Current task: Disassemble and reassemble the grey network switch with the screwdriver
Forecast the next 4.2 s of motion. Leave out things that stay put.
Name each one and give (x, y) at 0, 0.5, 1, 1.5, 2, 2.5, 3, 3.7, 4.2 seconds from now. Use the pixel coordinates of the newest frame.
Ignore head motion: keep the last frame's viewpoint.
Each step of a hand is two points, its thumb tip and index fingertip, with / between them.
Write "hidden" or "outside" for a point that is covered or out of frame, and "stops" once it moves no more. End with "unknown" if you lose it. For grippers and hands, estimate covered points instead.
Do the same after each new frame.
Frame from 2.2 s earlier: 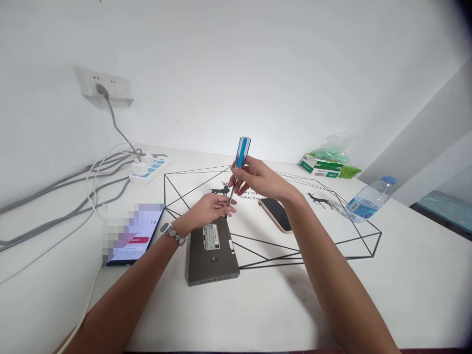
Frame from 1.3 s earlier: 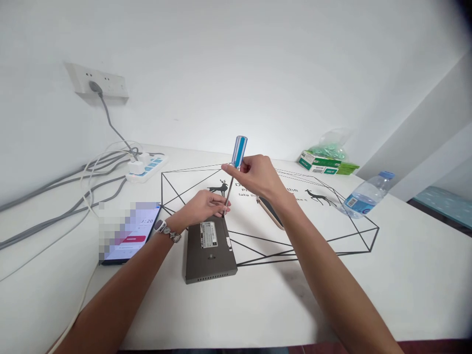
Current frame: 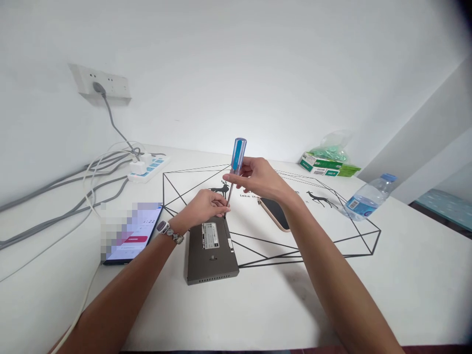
right hand: (226, 175)/(232, 179) (227, 193)/(233, 191) (231, 191)/(228, 191) (228, 197)/(230, 194) (227, 195)/(228, 192) (229, 192)/(226, 193) (229, 192)/(233, 194) stops

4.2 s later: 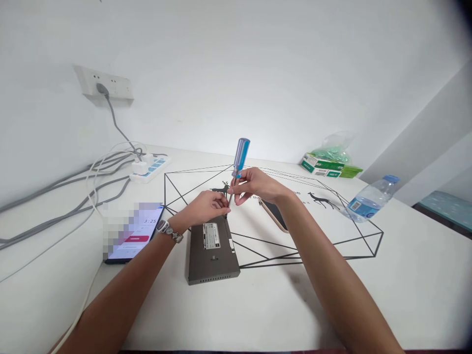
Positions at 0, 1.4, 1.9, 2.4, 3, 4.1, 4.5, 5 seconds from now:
blue-handled screwdriver: (237, 172) (247, 164) (255, 161) (249, 195) (257, 235) (255, 241) stops
grey network switch with green circuit board: (212, 247) (213, 246) (213, 244) (214, 244) (219, 241) (218, 225) (210, 212) (212, 207)
grey metal switch cover: hidden hidden hidden hidden hidden (221, 208) (227, 208) (254, 184)
left hand: (232, 211)/(228, 210) (227, 216)/(225, 216) (193, 212)/(187, 217) (192, 216)/(188, 214) (217, 221)/(206, 212) (210, 180)/(210, 190) (216, 187)/(210, 177) (205, 190)/(202, 179)
right hand: (230, 194)/(233, 191) (230, 178)/(235, 183) (243, 153)/(243, 171) (238, 182)/(239, 192) (246, 220)/(252, 217) (241, 216)/(238, 209) (241, 203)/(236, 204) (267, 187)/(268, 183)

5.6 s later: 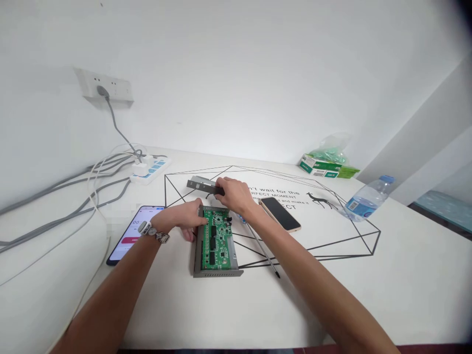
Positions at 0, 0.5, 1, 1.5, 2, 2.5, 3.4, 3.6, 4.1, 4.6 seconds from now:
blue-handled screwdriver: (257, 240) (257, 240) (254, 228) (246, 171) (244, 174) hidden hidden hidden (245, 173) (250, 174)
grey network switch with green circuit board: (216, 241) (220, 247) stops
grey metal switch cover: (206, 187) (209, 197) stops
left hand: (211, 226)/(206, 213) (210, 225)/(206, 216) (228, 205)/(228, 202) (233, 204)/(234, 200) (232, 205)/(233, 202) (231, 206)/(231, 206) (233, 206)/(236, 205) stops
right hand: (219, 195)/(218, 189) (227, 197)/(225, 194) (237, 201)/(242, 199) (239, 157)/(244, 151) (236, 161)/(239, 152) (234, 164)/(237, 159) (227, 170)/(240, 180) (228, 170)/(238, 179) (229, 173)/(241, 188) (230, 176)/(244, 188)

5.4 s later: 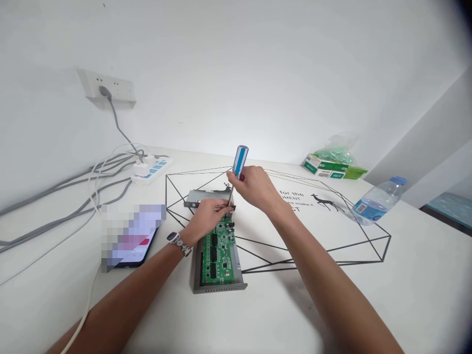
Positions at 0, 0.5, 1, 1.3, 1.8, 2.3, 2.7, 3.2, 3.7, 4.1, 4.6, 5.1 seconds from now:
right hand: (230, 173)/(245, 186) (227, 174)/(242, 183) (229, 176)/(232, 182) (229, 175)/(230, 181) (230, 174)/(244, 183) (231, 178)/(233, 182) (227, 180)/(235, 182) (227, 192)/(231, 190) (227, 193)/(230, 190) (230, 192)/(230, 191) (227, 193)/(229, 190) (230, 192)/(231, 195)

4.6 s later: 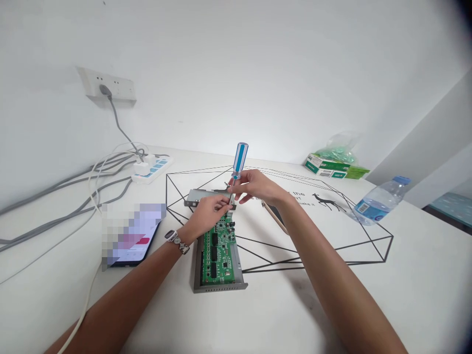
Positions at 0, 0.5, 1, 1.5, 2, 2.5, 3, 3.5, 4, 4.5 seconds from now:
blue-handled screwdriver: (237, 175) (236, 175) (238, 174) (235, 174) (235, 175) (237, 175) (237, 175) (238, 175) (241, 172) (251, 158)
left hand: (233, 205)/(234, 206) (233, 205)/(234, 205) (232, 205)/(234, 205) (232, 205)/(234, 205) (232, 205)/(233, 204) (232, 205)/(233, 204) (231, 205)/(232, 206) (231, 205)/(233, 206) (228, 204)/(229, 205) (223, 208)/(220, 211)
right hand: (228, 192)/(230, 189) (230, 191)/(232, 194) (229, 193)/(237, 192) (229, 192)/(231, 192) (230, 191)/(234, 193) (228, 191)/(236, 192) (227, 191)/(231, 190) (230, 191)/(229, 191) (230, 188)/(234, 189) (238, 163)/(241, 171)

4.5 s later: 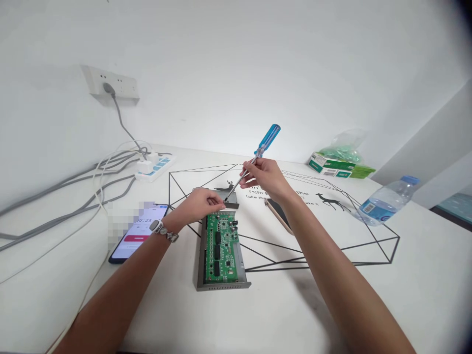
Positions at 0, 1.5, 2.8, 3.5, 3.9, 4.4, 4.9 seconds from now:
blue-handled screwdriver: (255, 157) (234, 167) (227, 172) stops
left hand: (226, 207)/(223, 210) (209, 234)/(210, 218) (223, 204)/(225, 211) stops
right hand: (241, 162)/(244, 170) (226, 174)/(228, 180) (217, 176)/(234, 179) (220, 172)/(231, 179) (223, 174)/(231, 179) (222, 175)/(225, 179) (220, 172)/(234, 182)

